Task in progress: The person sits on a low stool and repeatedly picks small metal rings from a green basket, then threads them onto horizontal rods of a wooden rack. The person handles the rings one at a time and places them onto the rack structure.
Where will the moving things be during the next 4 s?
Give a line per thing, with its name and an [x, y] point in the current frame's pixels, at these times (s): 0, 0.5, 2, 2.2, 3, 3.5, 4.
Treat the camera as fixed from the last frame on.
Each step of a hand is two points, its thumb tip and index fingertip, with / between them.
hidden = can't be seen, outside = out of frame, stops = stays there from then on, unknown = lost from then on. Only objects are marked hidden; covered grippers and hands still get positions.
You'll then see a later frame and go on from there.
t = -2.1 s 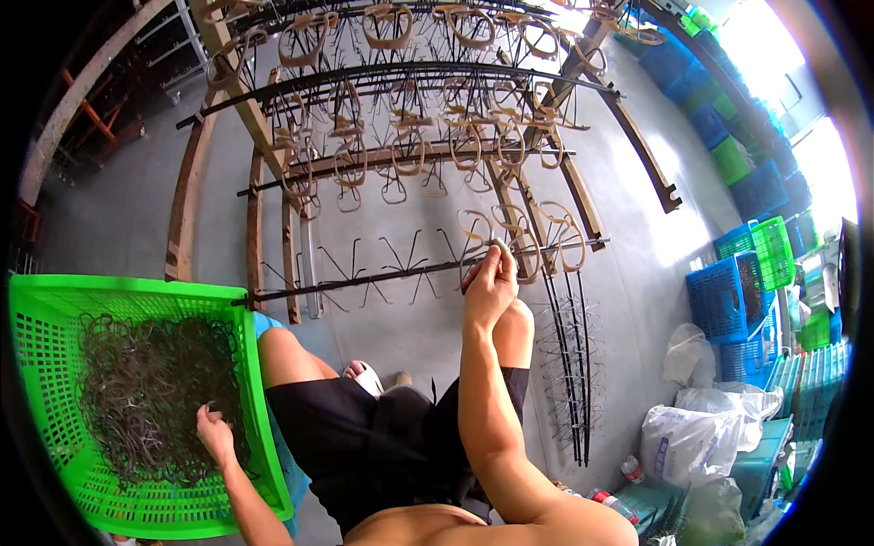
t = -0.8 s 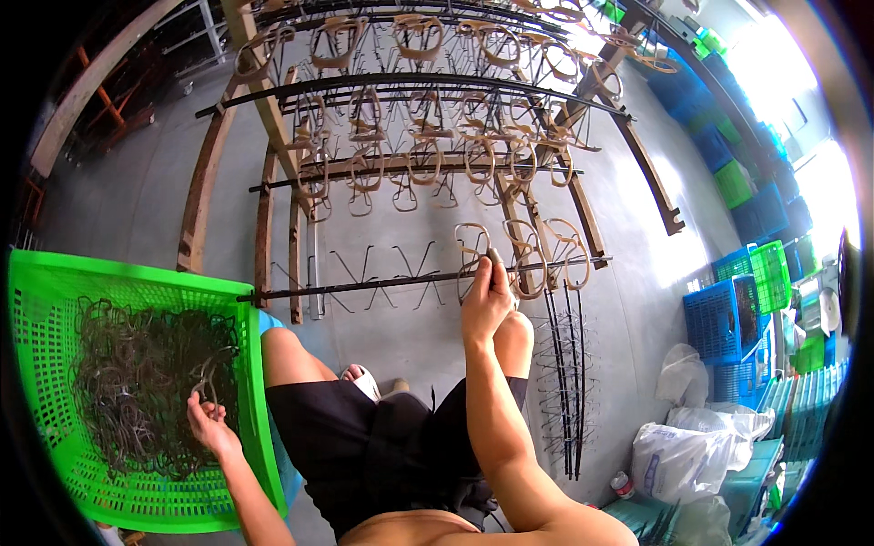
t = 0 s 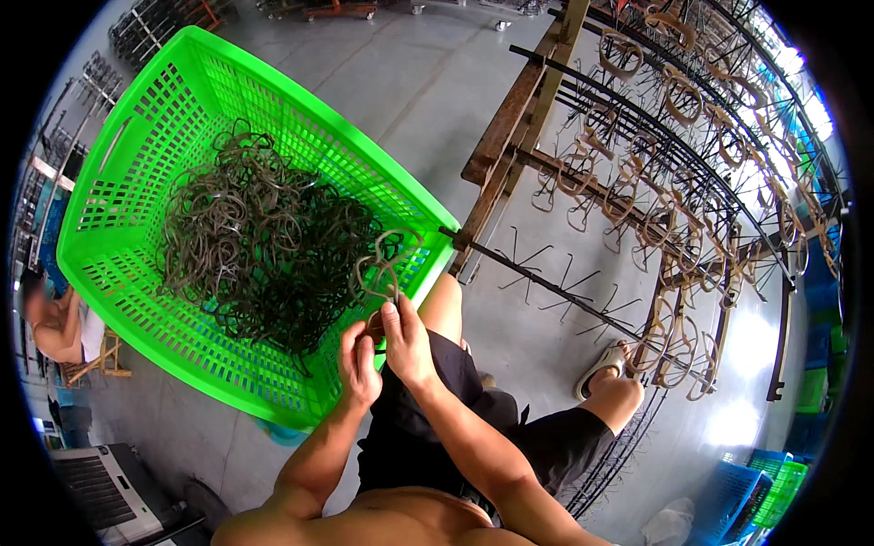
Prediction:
brown eyeglass frame: [378, 284] [492, 345] [621, 303] stops
brown eyeglass frame: [374, 311] [443, 298] [488, 351] [491, 350] [510, 362] [598, 295] [580, 284]
left hand: [364, 340]/[365, 322] [425, 323]/[436, 316] [459, 354]/[470, 355] [463, 353]/[474, 357] [475, 348]/[487, 349] [418, 255]/[411, 240] [376, 259]/[369, 257]
right hand: [385, 307]/[381, 294] [516, 325]/[505, 331] [629, 317]/[628, 306] [628, 311]/[623, 300] [605, 330]/[632, 322] [595, 311]/[606, 302] [591, 296]/[589, 287]

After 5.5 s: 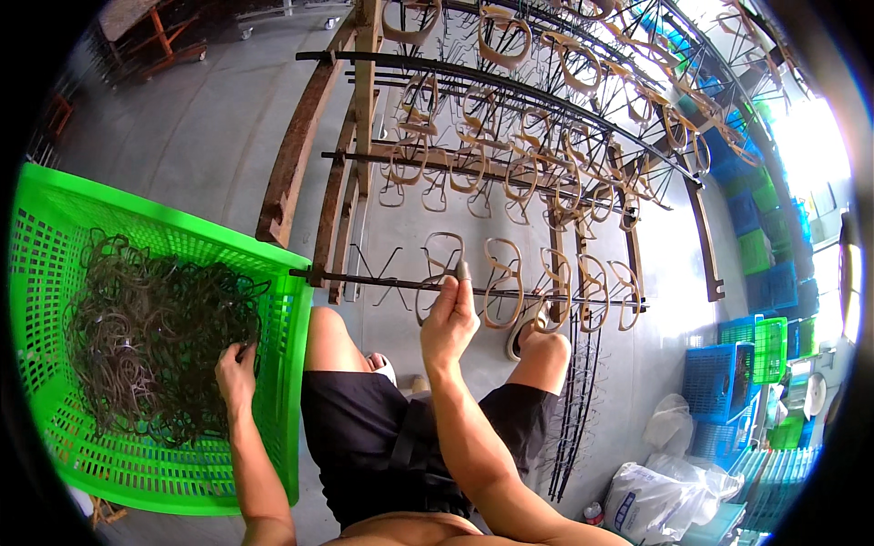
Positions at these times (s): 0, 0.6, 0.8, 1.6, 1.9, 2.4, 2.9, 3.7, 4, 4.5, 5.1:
brown eyeglass frame: [440, 277] [448, 286] [438, 288] [431, 293] stops
brown eyeglass frame: hidden [242, 337] [212, 348] [383, 279] [393, 267] [384, 263] [369, 265] [383, 269] [378, 279] stops
brown eyeglass frame: hidden hidden hidden [241, 346] [255, 340] [266, 330] [311, 264] [341, 262] [314, 299] [397, 375] [456, 422]
left hand: [247, 345]/[242, 348] [246, 345]/[242, 341] [217, 347]/[215, 347] [245, 356]/[240, 328] [253, 349]/[237, 325] [263, 349]/[257, 335] [330, 270]/[312, 282] [354, 274]/[329, 281] [330, 309]/[315, 311] [387, 402]/[379, 392] [409, 389]/[413, 381]
right hand: [452, 278]/[446, 285] [455, 275]/[456, 270] [451, 291]/[453, 276] [394, 293]/[391, 280] [405, 271]/[410, 259] [395, 260]/[397, 250] [366, 280]/[377, 259] [376, 290]/[389, 269] [374, 331]/[389, 313] [397, 401]/[413, 367] [474, 417]/[473, 401]

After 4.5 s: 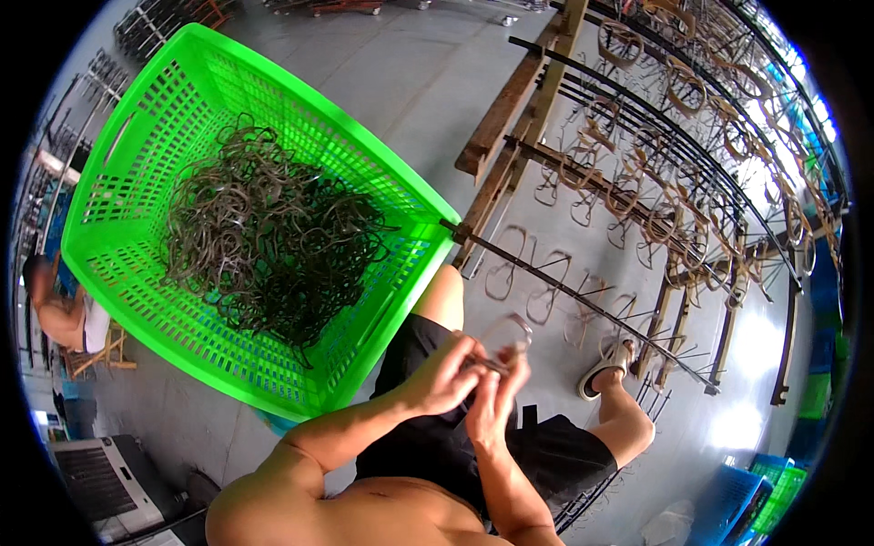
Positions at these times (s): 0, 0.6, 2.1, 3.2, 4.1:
brown eyeglass frame: [500, 348] [532, 412] [698, 367] [716, 376] [716, 376]
brown eyeglass frame: hidden hidden [324, 250] [620, 367] [686, 358]
brown eyeglass frame: hidden hidden [317, 242] [590, 362] [574, 373]
left hand: [478, 369]/[475, 357] [506, 364]/[511, 360] [310, 227]/[320, 225] [593, 357]/[596, 355] [572, 392]/[571, 368]
right hand: [487, 373]/[515, 348] [547, 415]/[554, 400] [705, 377]/[707, 369] [597, 399]/[600, 386] [695, 372]/[691, 362]

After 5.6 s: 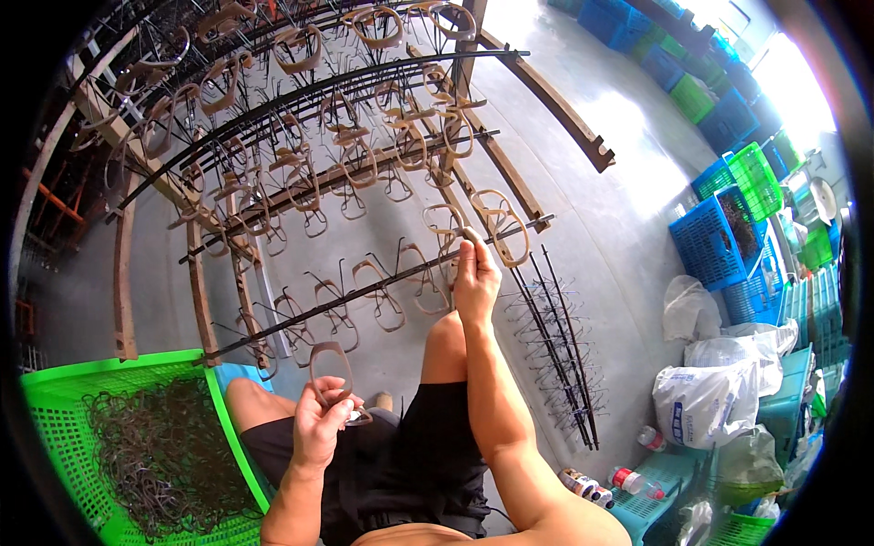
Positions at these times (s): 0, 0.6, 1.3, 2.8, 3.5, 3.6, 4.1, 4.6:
brown eyeglass frame: [336, 382] [357, 385] [387, 408] [385, 268] [392, 268] stops
brown eyeglass frame: hidden hidden hidden hidden [186, 432] [198, 425] [213, 434] [338, 296]
brown eyeglass frame: hidden hidden hidden hidden [170, 427] [171, 416] [197, 423] [233, 414]
brown eyeglass frame: hidden hidden hidden hidden [179, 433] [186, 425] [208, 432] [241, 422]
left hand: [347, 402]/[340, 383] [359, 401]/[358, 390] [381, 417]/[379, 391] [228, 453]/[219, 441] [177, 448]/[171, 437] [184, 446]/[177, 434] [223, 456]/[220, 451] [243, 443]/[238, 427]
right hand: [466, 245]/[463, 241] [462, 246]/[462, 238] [398, 386]/[389, 355] [412, 271]/[407, 257] [411, 283]/[427, 265] [356, 325]/[369, 297] [253, 421]/[255, 396] [362, 315]/[366, 285]

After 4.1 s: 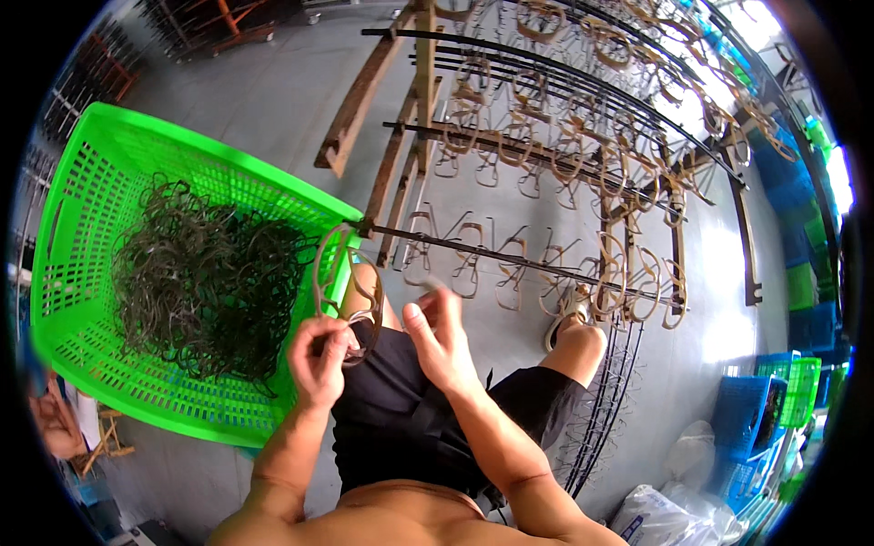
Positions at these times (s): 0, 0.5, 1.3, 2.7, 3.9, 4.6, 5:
brown eyeglass frame: [358, 307] [574, 267] [557, 253] [562, 259] stops
brown eyeglass frame: [336, 284] [386, 299] [308, 277] [524, 298] [508, 241] [495, 243] [503, 243]
brown eyeglass frame: [343, 300] [379, 311] [312, 310] [448, 319] [344, 309] [363, 319] [390, 350]
left hand: [344, 334]/[343, 326] [373, 332]/[377, 313] [295, 309]/[295, 297] [456, 356]/[456, 345] [332, 328]/[329, 319] [331, 314]/[328, 302] [365, 316]/[364, 307]
right hand: [400, 317]/[412, 294] [570, 292]/[582, 271] [569, 257]/[560, 248] [496, 326]/[510, 303] [523, 249]/[517, 240] [502, 249]/[507, 239] [449, 319]/[460, 293]

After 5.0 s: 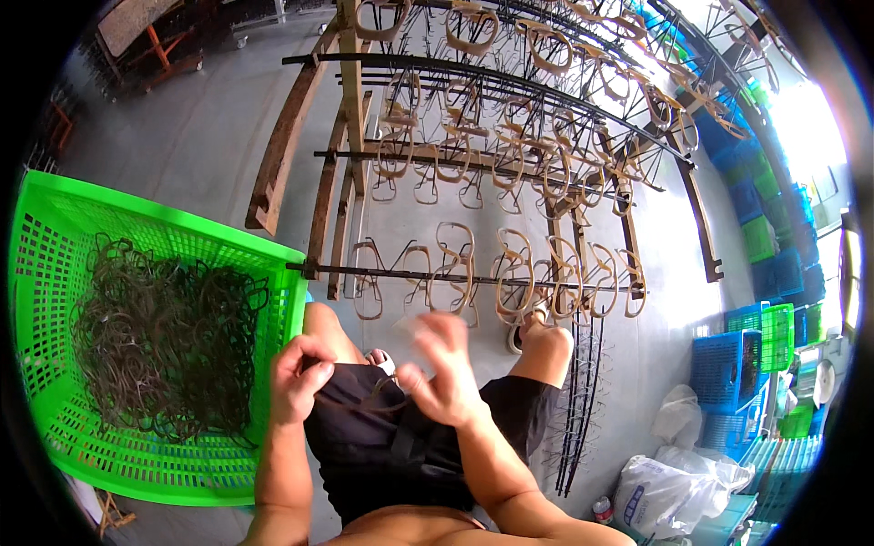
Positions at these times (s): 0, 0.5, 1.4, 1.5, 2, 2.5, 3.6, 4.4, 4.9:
black metal rod with wire hooks: [472, 278] [472, 278] [472, 278] [472, 278] [472, 278] [472, 278] [480, 277] [504, 323] [442, 267]
brown eyeglass frame: [464, 288] [464, 288] [464, 288] [464, 288] [464, 288] [464, 288] [464, 288] [509, 322] hidden
brown eyeglass frame: [417, 280] [417, 280] [417, 280] [417, 280] [417, 280] [417, 280] [417, 280] [458, 308] hidden
brown eyeglass frame: [632, 281] [632, 281] [632, 281] [632, 281] [632, 281] [632, 281] [632, 281] [656, 348] hidden
brown eyeglass frame: [602, 280] [602, 280] [602, 280] [602, 280] [602, 280] [602, 280] [602, 280] [621, 339] hidden
brown eyeglass frame: [564, 278] [564, 278] [564, 278] [564, 278] [564, 278] [564, 278] [564, 278] [579, 329] hidden
brown eyeglass frame: [515, 273] [515, 273] [515, 273] [515, 273] [515, 273] [515, 273] [515, 273] [540, 313] hidden
brown eyeglass frame: [452, 268] [452, 268] [452, 268] [452, 268] [452, 268] [452, 268] [452, 268] [484, 298] hidden
brown eyeglass frame: [358, 392] [409, 276] [405, 259] [400, 258] [401, 260] [376, 266] [370, 266] [426, 283] hidden
left hand: [327, 365]/[323, 356] [378, 301]/[374, 288] [374, 275]/[370, 267] [371, 273]/[368, 266] [369, 274]/[367, 269] [358, 272]/[366, 279] [322, 268]/[318, 257] [383, 280]/[383, 271] [329, 227]/[329, 218]
right hand: [410, 355]/[418, 328] [409, 300]/[431, 271] [408, 273]/[402, 269] [405, 271]/[399, 269] [403, 272]/[403, 264] [387, 278]/[395, 258] [503, 405]/[490, 383] [647, 352]/[649, 348] [566, 282]/[565, 274]

